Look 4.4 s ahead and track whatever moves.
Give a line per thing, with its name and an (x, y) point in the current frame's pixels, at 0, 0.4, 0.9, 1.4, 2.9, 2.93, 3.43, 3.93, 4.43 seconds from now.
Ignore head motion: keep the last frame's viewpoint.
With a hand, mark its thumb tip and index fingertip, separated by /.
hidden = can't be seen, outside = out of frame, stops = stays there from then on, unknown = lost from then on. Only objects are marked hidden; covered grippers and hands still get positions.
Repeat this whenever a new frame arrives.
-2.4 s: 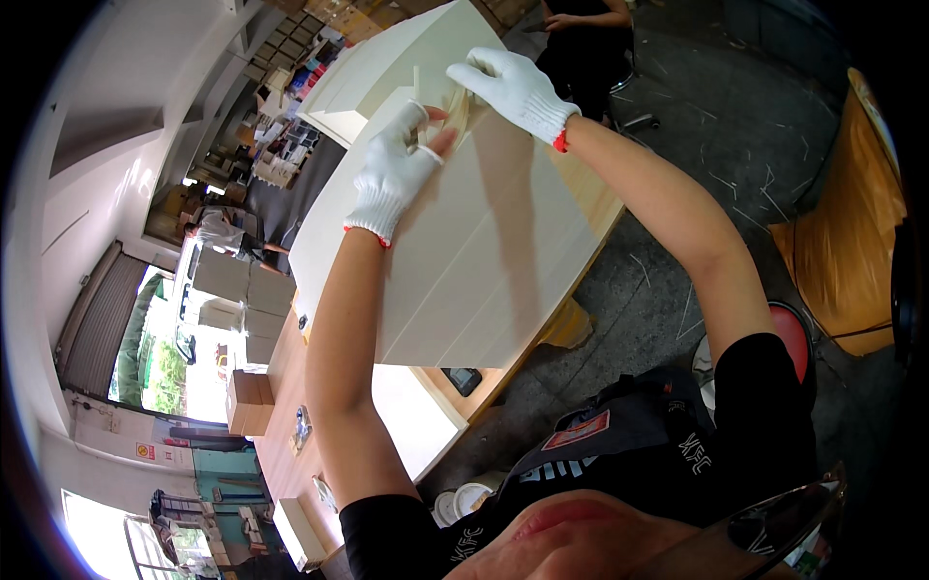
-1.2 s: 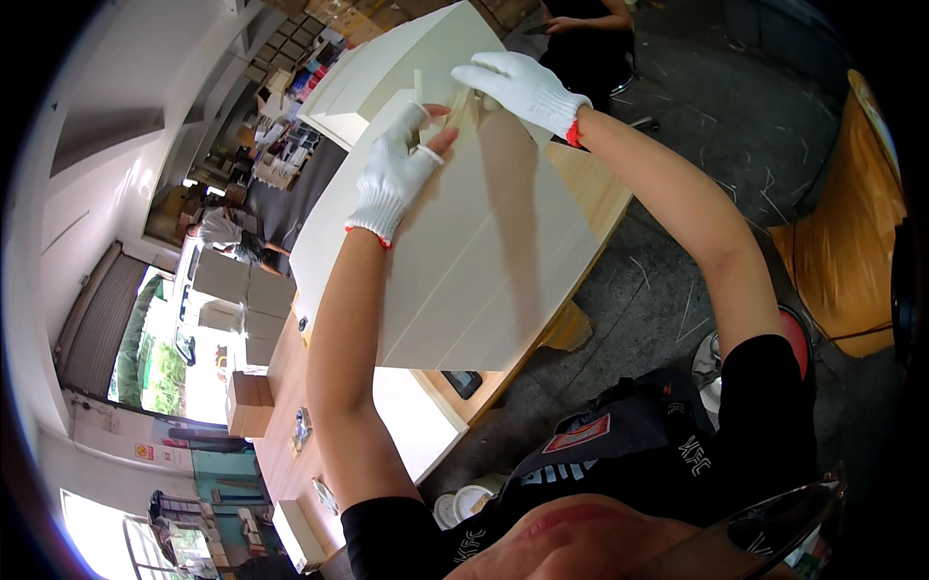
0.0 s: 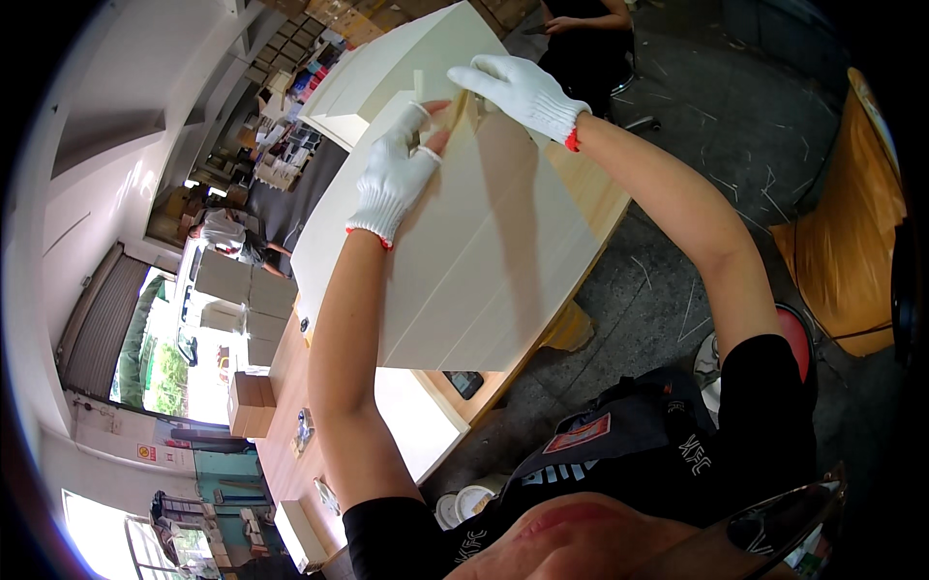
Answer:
left hand: (446, 131)/(439, 104) (452, 140)/(441, 118) (435, 127)/(438, 114) (441, 127)/(438, 110) (457, 144)/(442, 119) (457, 144)/(442, 119) (424, 127)/(436, 102) (444, 129)/(443, 114) (446, 128)/(440, 102)
right hand: (457, 76)/(496, 91) (457, 76)/(493, 90) (459, 76)/(499, 89) (458, 77)/(498, 91) (460, 81)/(493, 93) (459, 82)/(492, 94) (474, 106)/(505, 92) (458, 78)/(482, 91) (461, 77)/(490, 91)

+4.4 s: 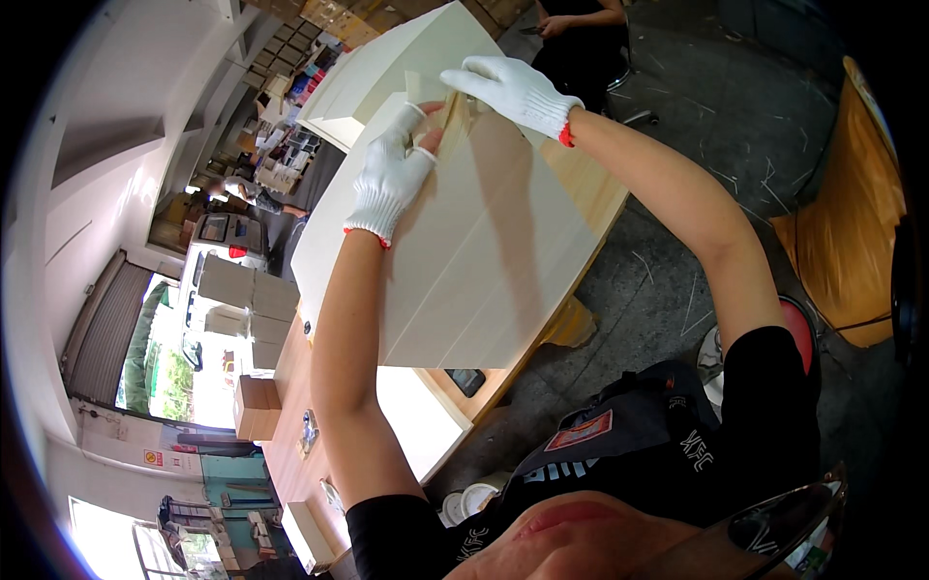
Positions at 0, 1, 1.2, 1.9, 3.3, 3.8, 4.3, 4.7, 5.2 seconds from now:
left hand: (438, 128)/(432, 103) (428, 129)/(435, 116) (444, 136)/(435, 120) (449, 141)/(436, 120) (430, 135)/(437, 117) (447, 142)/(438, 118) (440, 137)/(440, 118) (441, 137)/(441, 113) (450, 142)/(441, 118)
right hand: (451, 77)/(481, 90) (454, 78)/(486, 90) (450, 80)/(478, 87) (452, 82)/(478, 90) (452, 98)/(477, 88) (451, 78)/(480, 92) stops

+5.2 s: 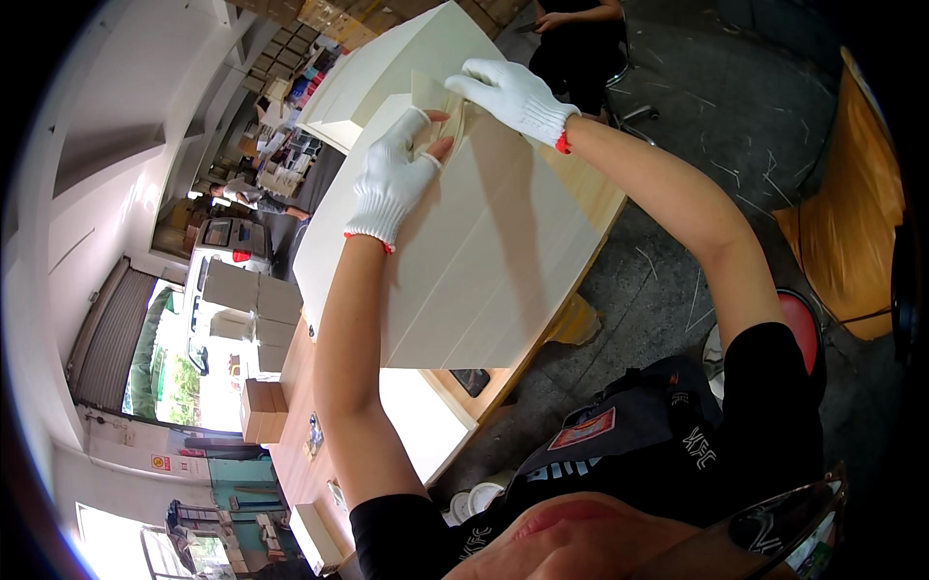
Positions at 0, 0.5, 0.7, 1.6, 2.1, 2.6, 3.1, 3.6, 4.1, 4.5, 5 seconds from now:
batch of large white paper sheets: (379, 168) (381, 167) (380, 168) (370, 172) (366, 175) (241, 214) (225, 337) (297, 411) (320, 452) (390, 401) (422, 406)
left hand: (448, 144)/(438, 119) (432, 138)/(437, 119) (448, 146)/(437, 124) (430, 152)/(425, 100) (415, 191)/(393, 154) (213, 200)/(224, 200) (188, 376)/(186, 353) (270, 452)/(262, 427) (337, 454)/(320, 444) (390, 441)/(379, 438) (418, 444)/(406, 440)
right hand: (450, 83)/(480, 92) (451, 85)/(484, 94) (451, 85)/(483, 94) (461, 193)/(449, 149) (461, 206)/(433, 162) (468, 200)/(438, 159) (367, 346)/(338, 302) (371, 398)/(318, 370) (400, 426)/(379, 414) (428, 404)/(430, 387) (449, 398)/(444, 368)

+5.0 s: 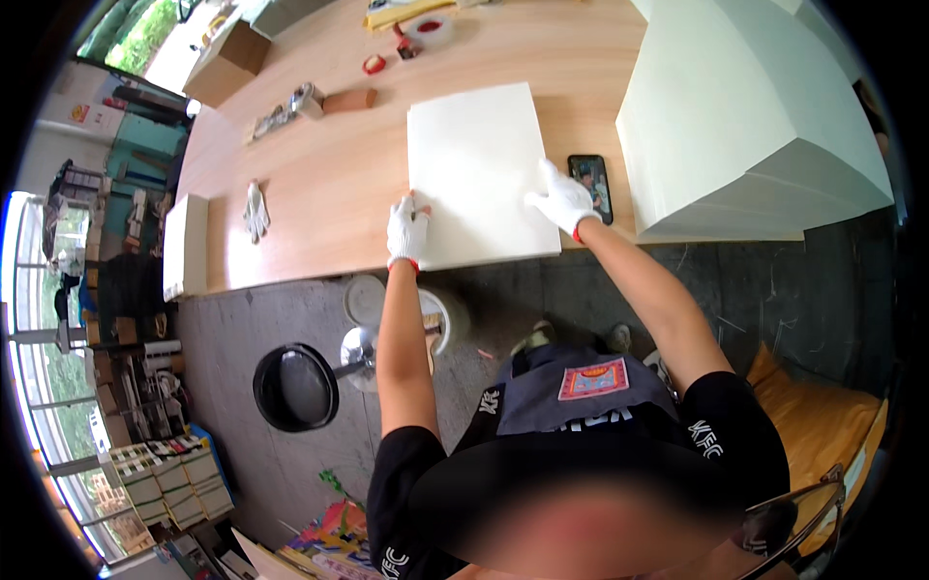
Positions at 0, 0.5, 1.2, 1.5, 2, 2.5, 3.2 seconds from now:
left hand: (426, 210)/(411, 193) (428, 266)/(424, 239) (427, 264)/(420, 235) (425, 263)/(422, 236) (424, 264)/(422, 240) (424, 262)/(422, 239) (416, 254)/(409, 248)
right hand: (528, 195)/(546, 161) (547, 254)/(548, 220) (550, 248)/(559, 239) (549, 249)/(562, 235) (549, 249)/(560, 236) (550, 250)/(558, 238) (544, 248)/(529, 214)

